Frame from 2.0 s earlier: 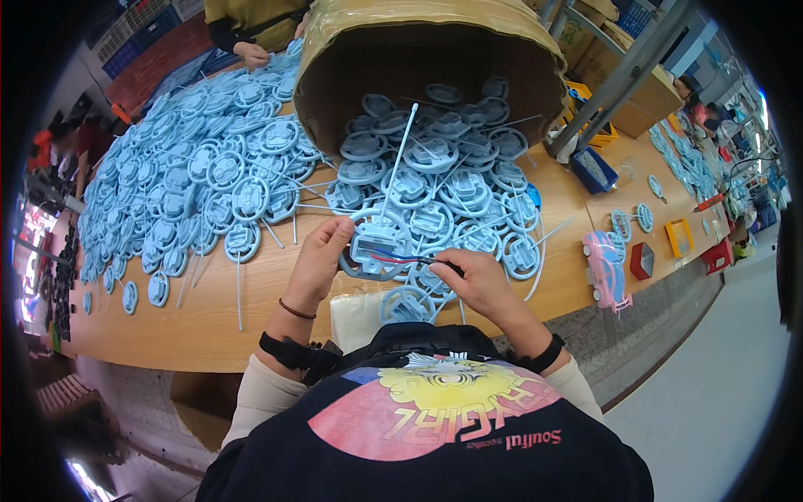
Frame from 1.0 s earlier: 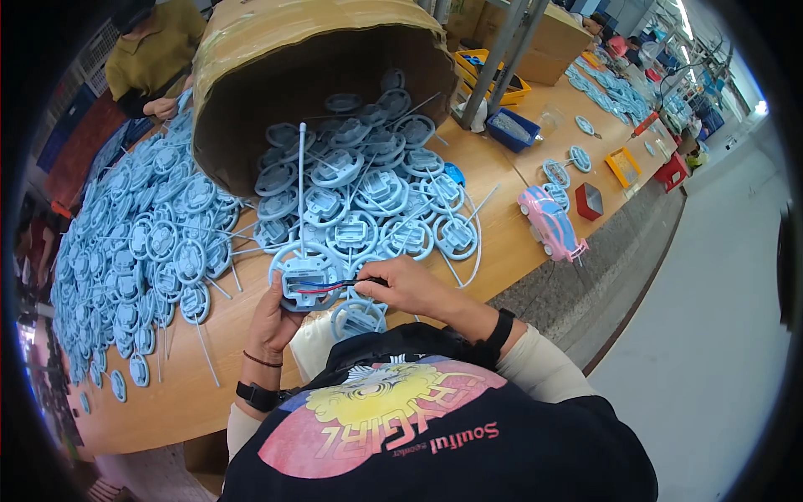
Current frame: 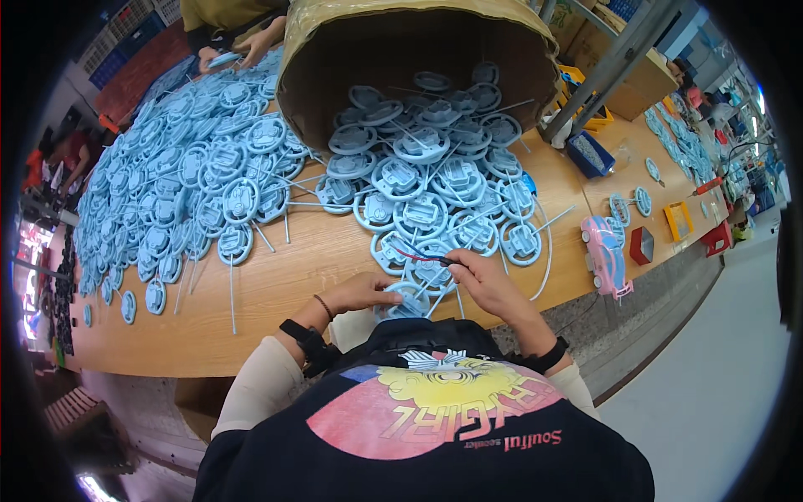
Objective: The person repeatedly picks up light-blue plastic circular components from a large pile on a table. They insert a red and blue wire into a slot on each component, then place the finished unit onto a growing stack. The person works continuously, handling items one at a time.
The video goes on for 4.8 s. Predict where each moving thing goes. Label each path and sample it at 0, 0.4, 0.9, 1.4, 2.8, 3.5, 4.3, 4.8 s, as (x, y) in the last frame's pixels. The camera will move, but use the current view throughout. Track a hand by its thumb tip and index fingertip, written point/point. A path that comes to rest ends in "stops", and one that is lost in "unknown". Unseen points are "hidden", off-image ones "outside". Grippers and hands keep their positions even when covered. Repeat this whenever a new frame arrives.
red and blue wire probe: (424, 257) (411, 260) (411, 247) (408, 254) (400, 262) (446, 237) (449, 234) (454, 226)
light-blue plastic wheel with antenna: (404, 301) (367, 241) (387, 239) (387, 241) (387, 248) (266, 219) (250, 200) (250, 200)
light-blue plastic wheel with antenna: hidden hidden hidden hidden hidden (438, 265) (431, 262) (375, 249)
left hand: (397, 299)/(398, 300) (342, 234)/(355, 241) (361, 236)/(375, 237) (359, 237)/(371, 234) (355, 246)/(372, 241) (239, 220)/(255, 207) (398, 260)/(421, 246) (345, 249)/(353, 231)
right hand: (451, 269)/(448, 264) (429, 265)/(440, 264) (433, 253)/(450, 260) (429, 257)/(450, 269) (420, 266)/(441, 272) (461, 249)/(464, 255) (465, 243)/(471, 253) (468, 236)/(468, 249)

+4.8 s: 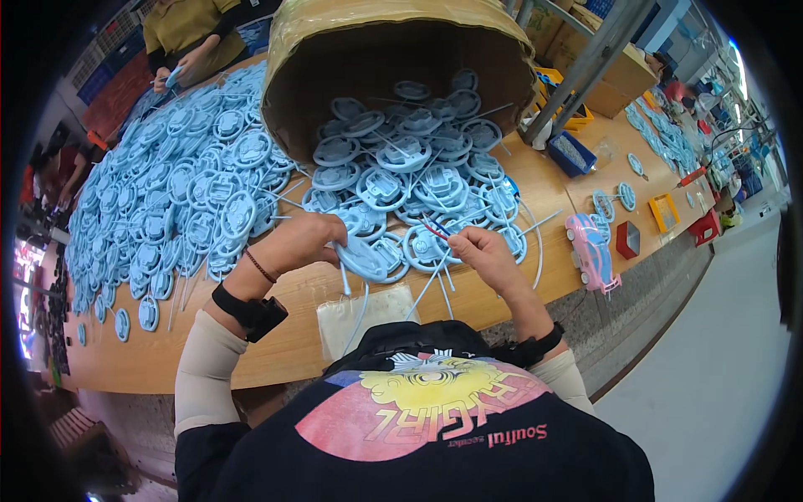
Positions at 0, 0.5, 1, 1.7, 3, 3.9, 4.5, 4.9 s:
red and blue wire probe: (438, 231) (455, 223) (422, 235) (407, 248) (394, 258) (395, 263) (404, 247) (403, 249)
light-blue plastic wheel with antenna: (361, 257) (358, 216) (401, 217) (408, 231) (398, 247) (332, 254) hidden hidden
left hand: (333, 258)/(340, 241) (335, 208)/(339, 194) (368, 209)/(374, 203) (369, 224)/(382, 221) (368, 238)/(375, 234) (303, 250)/(310, 246) (379, 227)/(395, 226) (396, 237)/(414, 233)
right hand: (452, 240)/(453, 253) (468, 230)/(466, 246) (438, 244)/(450, 252) (422, 254)/(437, 258) (407, 268)/(419, 257) (409, 271)/(419, 260) (418, 255)/(420, 267) (411, 254)/(404, 257)

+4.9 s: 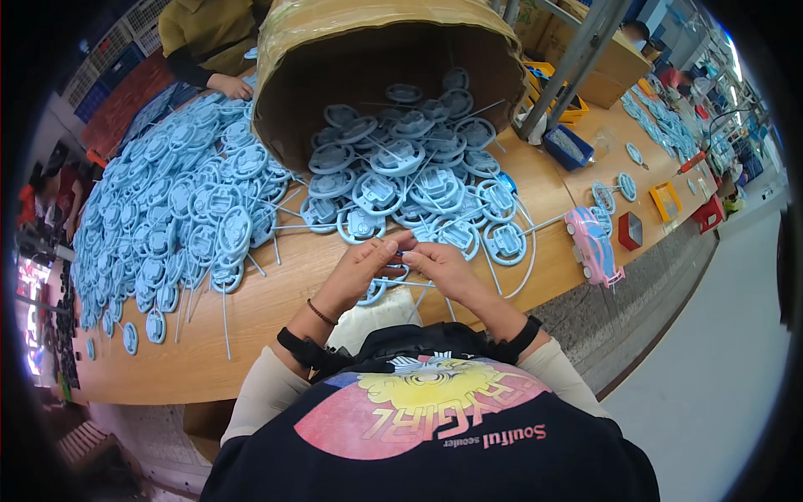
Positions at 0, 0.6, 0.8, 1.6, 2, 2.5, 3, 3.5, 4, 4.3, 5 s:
red and blue wire probe: (399, 254) (402, 242) (397, 249) (389, 264) (387, 265) (396, 265) (378, 269) (384, 274) (414, 254) (410, 245) (388, 263)
light-blue plastic wheel with antenna: (365, 285) (365, 285) (360, 281) (348, 257) (370, 260) (379, 259) (379, 255) (266, 266) hidden hidden hidden
light-blue plastic wheel with antenna: hidden hidden hidden hidden hidden hidden (364, 221) (364, 221) (364, 221) (332, 189) (371, 250)
left hand: (391, 242)/(409, 237) (366, 258)/(361, 232) (362, 267)/(358, 237) (328, 250)/(331, 246) (348, 250)/(352, 244) (357, 251)/(366, 245) (340, 252)/(363, 245) (240, 258)/(251, 259) (324, 187)/(323, 171) (327, 195)/(325, 190) (340, 245)/(353, 239)
right hand: (407, 258)/(401, 261) (418, 256)/(418, 254) (417, 261)/(417, 258) (403, 271)/(415, 268) (404, 271)/(416, 270) (411, 272)/(425, 274) (397, 277)/(409, 281) (399, 280)/(410, 280) (426, 266)/(431, 263) (431, 256)/(438, 256) (408, 269)/(418, 265)

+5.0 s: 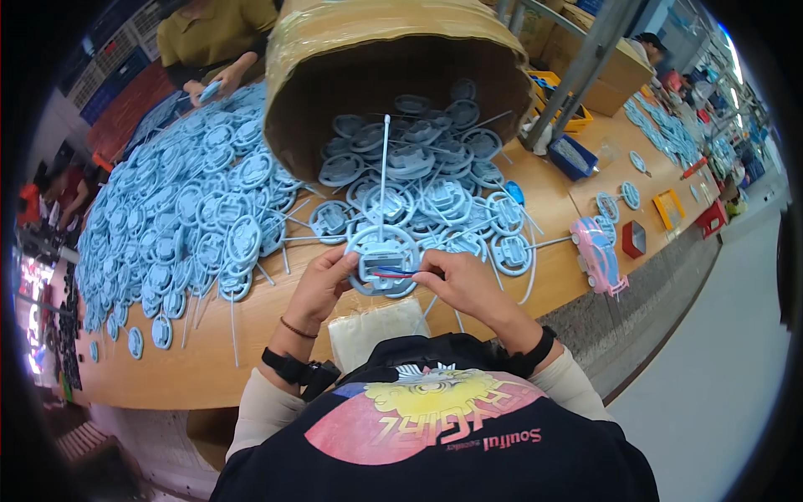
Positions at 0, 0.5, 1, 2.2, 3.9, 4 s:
light-blue plastic wheel with antenna: (383, 261) (380, 267) (222, 183) hidden hidden hidden
light-blue plastic wheel with antenna: hidden hidden (369, 234) (323, 252) (256, 290) (260, 293)
left hand: (351, 255)/(364, 250) (347, 258)/(370, 255) (189, 192)/(188, 179) (299, 256)/(301, 249) (289, 302)/(254, 277) (296, 300)/(259, 277)

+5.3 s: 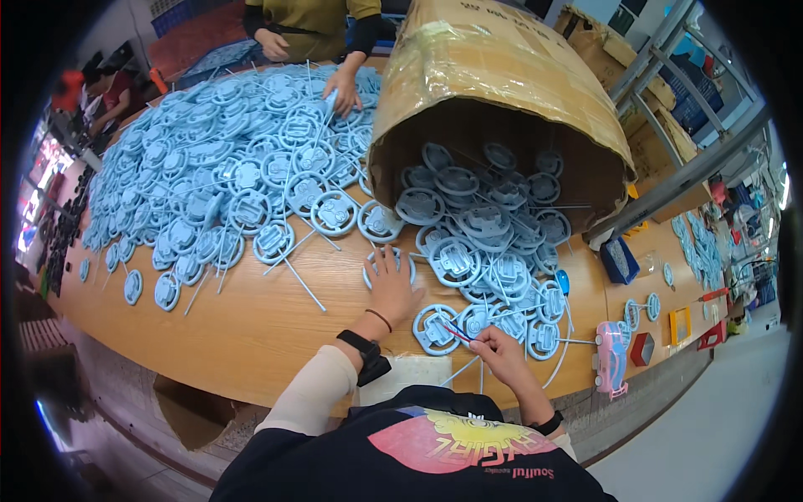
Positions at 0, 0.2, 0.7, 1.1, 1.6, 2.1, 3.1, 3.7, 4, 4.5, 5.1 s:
red and blue wire probe: (459, 333) (463, 335) (469, 336) (464, 331) (456, 338) (447, 343) (473, 339) (455, 354) (455, 346) (457, 349) (447, 343)
light-blue plastic wheel with antenna: (389, 269) (370, 277) (363, 281) (445, 308) (448, 316) (437, 323) hidden hidden hidden hidden hidden
light-blue plastic wheel with antenna: (437, 329) (437, 329) (437, 329) (437, 329) (437, 329) (436, 328) (436, 326) (412, 336) (451, 340) (463, 344) (446, 337)
left hand: (414, 279)/(401, 254) (397, 281)/(388, 267) (329, 283)/(338, 271) (419, 311)/(425, 292) (421, 310)/(429, 300) (414, 309)/(435, 310) (427, 301)/(414, 286) (389, 310)/(390, 307) (419, 315)/(421, 308) (423, 317)/(431, 315) (411, 310)/(426, 309)
right hand: (472, 346)/(477, 346) (476, 347)/(480, 347) (484, 354)/(487, 350) (482, 345)/(490, 343) (474, 351)/(481, 348) (464, 354)/(471, 350) (486, 352)/(492, 353) (472, 364)/(479, 361) (473, 358)/(482, 353) (476, 360)/(482, 355) (463, 355)/(471, 351)

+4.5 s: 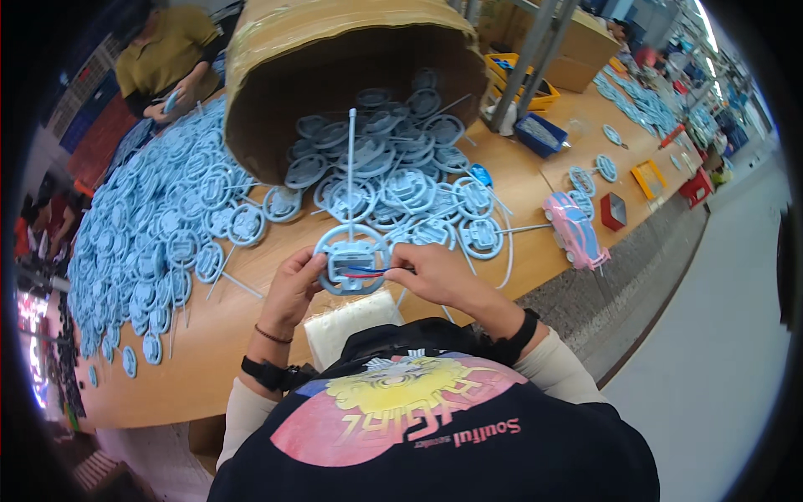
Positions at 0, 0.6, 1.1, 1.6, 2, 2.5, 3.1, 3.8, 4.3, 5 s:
red and blue wire probe: (366, 272) (359, 272) (359, 273) (386, 285) (413, 286) (429, 258) (405, 270) (412, 266) (404, 242) (381, 251)
light-blue plastic wheel with antenna: (353, 260) (344, 265) (346, 261) (370, 270) (272, 291) hidden hidden hidden hidden hidden
light-blue plastic wheel with antenna: hidden hidden hidden hidden (355, 197) (355, 196) (373, 229) (379, 230) (364, 217) (389, 225)
left hand: (319, 255)/(332, 253) (314, 256)/(335, 252) (318, 255)/(336, 250) (342, 260)/(367, 258) (246, 272)/(260, 272) (329, 187)/(320, 197) (343, 237)/(350, 239) (359, 221)/(365, 226) (325, 220)/(332, 221) (335, 232)/(349, 235)
right hand: (389, 276)/(398, 270) (379, 278)/(389, 272) (381, 279)/(391, 275) (406, 292)/(417, 289) (431, 292)/(439, 288) (447, 266)/(455, 266) (426, 277)/(437, 276) (435, 272)/(444, 270) (426, 249)/(433, 247) (405, 254)/(412, 250)

